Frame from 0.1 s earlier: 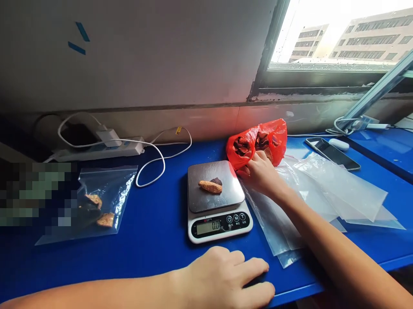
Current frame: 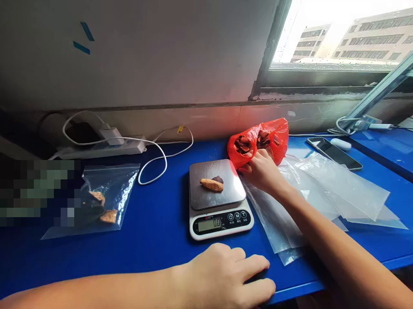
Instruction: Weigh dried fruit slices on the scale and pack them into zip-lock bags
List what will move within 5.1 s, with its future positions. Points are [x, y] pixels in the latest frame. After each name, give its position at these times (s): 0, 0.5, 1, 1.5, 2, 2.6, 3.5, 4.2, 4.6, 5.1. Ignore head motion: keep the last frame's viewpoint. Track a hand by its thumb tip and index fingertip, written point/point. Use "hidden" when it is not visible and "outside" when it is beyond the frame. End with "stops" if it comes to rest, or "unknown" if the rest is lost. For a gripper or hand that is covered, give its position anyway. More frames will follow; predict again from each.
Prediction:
dark dried fruit slice: hidden [288, 138] [227, 180] [226, 184] stops
thin dark dried fruit slice: hidden hidden hidden hidden hidden [263, 134] [265, 148] hidden hidden hidden
small dried fruit slice: hidden hidden hidden hidden hidden hidden hidden [264, 158] [265, 150] [238, 176]
left hand: outside/[265, 286] outside/[266, 287] [266, 306]/[266, 285] [265, 297]/[268, 281] [260, 307]/[263, 286] outside/[264, 291] [263, 298]/[266, 284] [260, 308]/[268, 287] stops
right hand: [243, 167]/[242, 165] [284, 143]/[293, 140] [228, 173]/[230, 169] [266, 149]/[263, 146] [247, 146]/[250, 148] [257, 145]/[263, 144] [260, 151]/[264, 151] [262, 161]/[265, 161] [265, 154]/[261, 156] [240, 181]/[238, 180]

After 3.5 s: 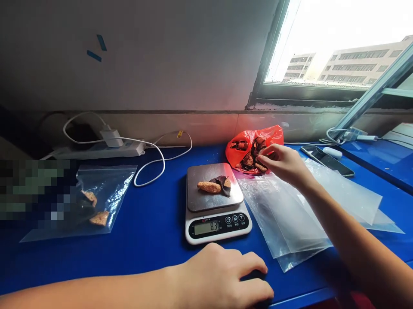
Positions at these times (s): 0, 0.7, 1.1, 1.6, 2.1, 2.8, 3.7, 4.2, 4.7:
clear zip-lock bag: hidden hidden hidden hidden hidden [326, 198] [326, 198] [363, 200] [396, 211]
small dried fruit slice: hidden [261, 164] [262, 155] [236, 177] [229, 179] [226, 183] stops
left hand: outside/[268, 297] outside/[270, 300] outside/[271, 303] outside/[268, 301] outside/[270, 305] outside/[271, 305] outside/[271, 303] outside/[271, 306] outside
right hand: [257, 156]/[261, 156] [260, 166]/[262, 167] [262, 160]/[259, 161] [238, 184]/[236, 183] [229, 174]/[230, 179] unknown

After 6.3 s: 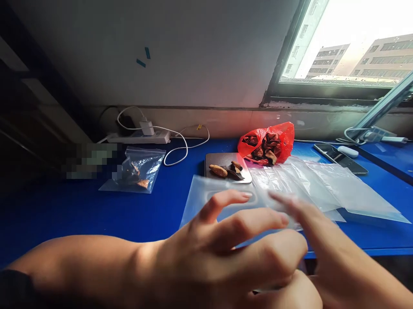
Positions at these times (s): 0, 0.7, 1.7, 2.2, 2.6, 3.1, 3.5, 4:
clear zip-lock bag: [223, 202] [184, 195] [181, 201] [182, 198] [179, 197] [184, 220] [206, 214] [206, 244]
long orange dried fruit slice: [218, 171] [218, 171] [218, 171] [219, 170] [207, 185] hidden hidden hidden
left hand: [284, 288]/[305, 291] [212, 208]/[215, 173] [213, 214]/[215, 179] [213, 214]/[215, 179] [212, 211]/[212, 175] [210, 194]/[198, 157] [199, 170]/[198, 174] [204, 187]/[203, 192]

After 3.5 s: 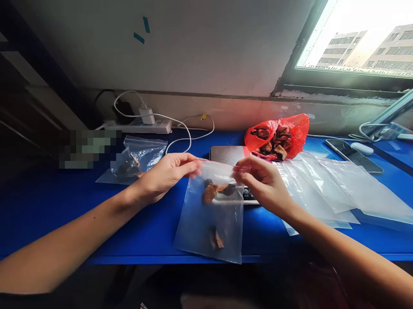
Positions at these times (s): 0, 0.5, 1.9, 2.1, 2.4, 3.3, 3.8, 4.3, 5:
clear zip-lock bag: [212, 212] [210, 244] [145, 146] [147, 150] stops
bunch of dried fruit slices: hidden hidden hidden hidden [263, 147] [247, 153] [240, 156] [255, 141] [245, 149]
left hand: [206, 164]/[203, 168] [211, 183]/[209, 188] [128, 102]/[137, 111] [142, 110]/[145, 108] [185, 151]/[178, 127] [200, 179]/[206, 164] [200, 182]/[208, 171] [262, 234]/[262, 212] [266, 244]/[265, 227]
right hand: [237, 175]/[236, 174] [229, 189]/[223, 180] [295, 140]/[291, 142] [280, 148]/[276, 144] [267, 153]/[263, 145] [245, 160]/[244, 154] [239, 162]/[237, 157] [252, 146]/[253, 138] [242, 154]/[243, 147]

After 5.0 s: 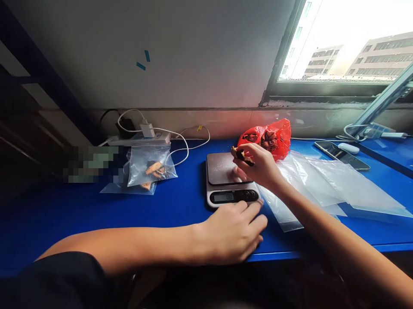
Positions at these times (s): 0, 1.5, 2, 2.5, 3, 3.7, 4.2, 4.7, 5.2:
bunch of dried fruit slices: [241, 155] [229, 165] stops
small dark dried fruit slice: hidden hidden hidden hidden [258, 148] [241, 155] [239, 159] stops
left hand: [264, 243]/[262, 227] [264, 282]/[272, 270] [263, 282]/[271, 269] [264, 281]/[271, 270] [260, 286]/[270, 268] [262, 281]/[271, 269] stops
right hand: [236, 159]/[236, 154] [262, 158]/[257, 155] [273, 150]/[266, 148] [265, 157]/[259, 158] [256, 150]/[256, 152] [244, 153]/[241, 156] [302, 157]/[291, 149] unknown

